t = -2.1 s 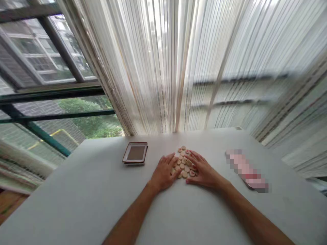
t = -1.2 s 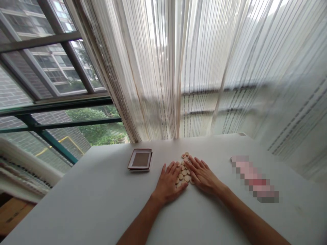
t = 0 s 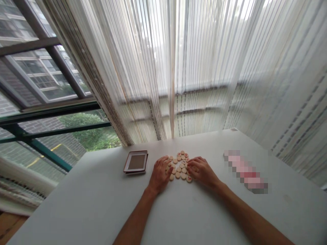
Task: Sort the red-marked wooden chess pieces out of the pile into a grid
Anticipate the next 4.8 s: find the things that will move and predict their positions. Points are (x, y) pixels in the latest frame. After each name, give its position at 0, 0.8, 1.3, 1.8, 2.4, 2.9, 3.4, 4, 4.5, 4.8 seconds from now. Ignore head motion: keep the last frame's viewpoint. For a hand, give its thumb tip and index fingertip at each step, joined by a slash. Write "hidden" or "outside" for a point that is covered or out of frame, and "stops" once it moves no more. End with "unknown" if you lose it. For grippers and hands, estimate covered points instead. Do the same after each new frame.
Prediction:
pile of round wooden chess pieces: (179, 167) (184, 167) (181, 166) (179, 167) (177, 166) (182, 164) (181, 164) (190, 164) (187, 162) (187, 162)
left hand: (172, 168)/(172, 161) (182, 182)/(183, 172) (173, 175)/(170, 160) (178, 181)/(174, 164) (178, 184)/(171, 160) (178, 178)/(174, 157) (181, 176)/(177, 156) (190, 164)/(186, 149) (193, 171)/(191, 156) (194, 178)/(190, 154)
right hand: (188, 167)/(187, 167) (200, 165)/(200, 161) (191, 180)/(188, 155) (186, 176)/(184, 156) (183, 173)/(183, 153) (193, 178)/(191, 154) (187, 177)/(185, 155) (197, 177)/(194, 154) (197, 165)/(195, 154) (204, 166)/(200, 159)

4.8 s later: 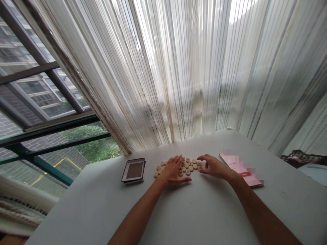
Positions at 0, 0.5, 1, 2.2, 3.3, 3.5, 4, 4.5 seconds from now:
pile of round wooden chess pieces: (183, 167) (182, 166) (177, 167) (177, 166) (174, 165) (174, 164) (181, 161) (178, 162)
left hand: (191, 183)/(186, 158) (189, 176)/(186, 158) (174, 181)/(169, 161) (177, 174)/(175, 158) (172, 174)/(168, 158) (172, 173)/(168, 157) (178, 173)/(175, 156) (173, 173)/(173, 166)
right hand: (200, 169)/(196, 162) (195, 169)/(192, 158) (185, 179)/(182, 157) (181, 172)/(178, 158) (180, 168)/(176, 155) (179, 167)/(175, 155) (197, 162)/(194, 159) (196, 166)/(194, 163)

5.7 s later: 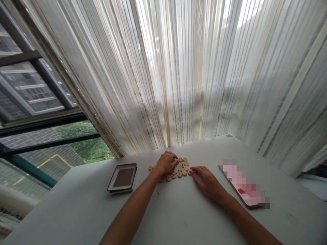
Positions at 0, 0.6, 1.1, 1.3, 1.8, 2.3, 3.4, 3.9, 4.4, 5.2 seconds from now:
round wooden chess piece: hidden (175, 160) (170, 161) (169, 179) (174, 194) (174, 195) (174, 193) (174, 194) (175, 191) (172, 187)
left hand: (179, 160)/(178, 159) (178, 161)/(177, 159) (175, 162)/(175, 159) (172, 180)/(174, 175) (175, 199)/(176, 195) (176, 197)/(176, 195) (175, 197)/(175, 194) (175, 197)/(175, 193) (174, 197)/(175, 191) (173, 192)/(173, 185)
right hand: (194, 175)/(190, 169) (194, 175)/(190, 169) (195, 174)/(191, 170) (195, 174)/(193, 172) (189, 162)/(185, 161) (192, 162)/(187, 158) (193, 174)/(191, 169) (192, 179)/(189, 177) (176, 192)/(178, 190) (173, 189)/(174, 186)

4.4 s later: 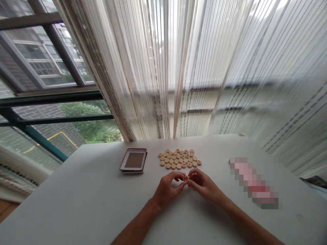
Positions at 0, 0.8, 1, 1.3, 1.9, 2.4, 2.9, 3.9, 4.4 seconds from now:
round wooden chess piece: (186, 179) (184, 175) (182, 172) (184, 176) stops
left hand: (186, 184)/(186, 178) (185, 179)/(184, 173) (183, 176)/(181, 171) (186, 180)/(183, 174) (185, 181)/(185, 175) (187, 183)/(186, 176) (187, 184)/(186, 178) (185, 180)/(182, 177) (182, 177)/(184, 175)
right hand: (188, 180)/(189, 178) (185, 177)/(185, 174) (183, 174)/(183, 171) (186, 179)/(185, 175) (186, 178)/(187, 177) (186, 178)/(187, 178) (187, 176)/(189, 180) (186, 183)/(184, 179) (185, 182)/(184, 178)

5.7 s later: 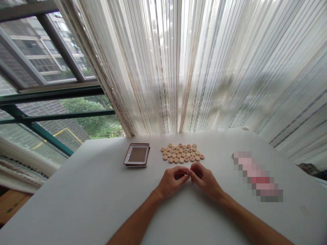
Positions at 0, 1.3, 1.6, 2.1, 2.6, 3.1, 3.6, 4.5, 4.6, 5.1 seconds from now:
left hand: (190, 177)/(190, 171) (186, 170)/(188, 171) (187, 171)/(188, 166) (189, 174)/(188, 167) (190, 176)/(191, 170) (188, 172)/(188, 169) (187, 169)/(187, 169) (188, 170)/(187, 171) (187, 170)/(187, 170) (189, 173)/(187, 169)

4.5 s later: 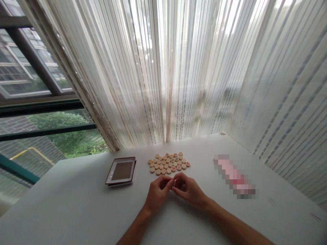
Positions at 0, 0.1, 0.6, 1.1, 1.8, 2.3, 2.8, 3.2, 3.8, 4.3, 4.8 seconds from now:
right hand: (173, 188)/(174, 182) (173, 187)/(174, 182) (176, 182)/(175, 182) (174, 187)/(175, 183) (176, 179)/(176, 181) (174, 183)/(176, 180) (177, 180)/(176, 180) (175, 185)/(175, 181) (173, 189)/(174, 183) (175, 185)/(175, 181) (176, 183)/(176, 181)

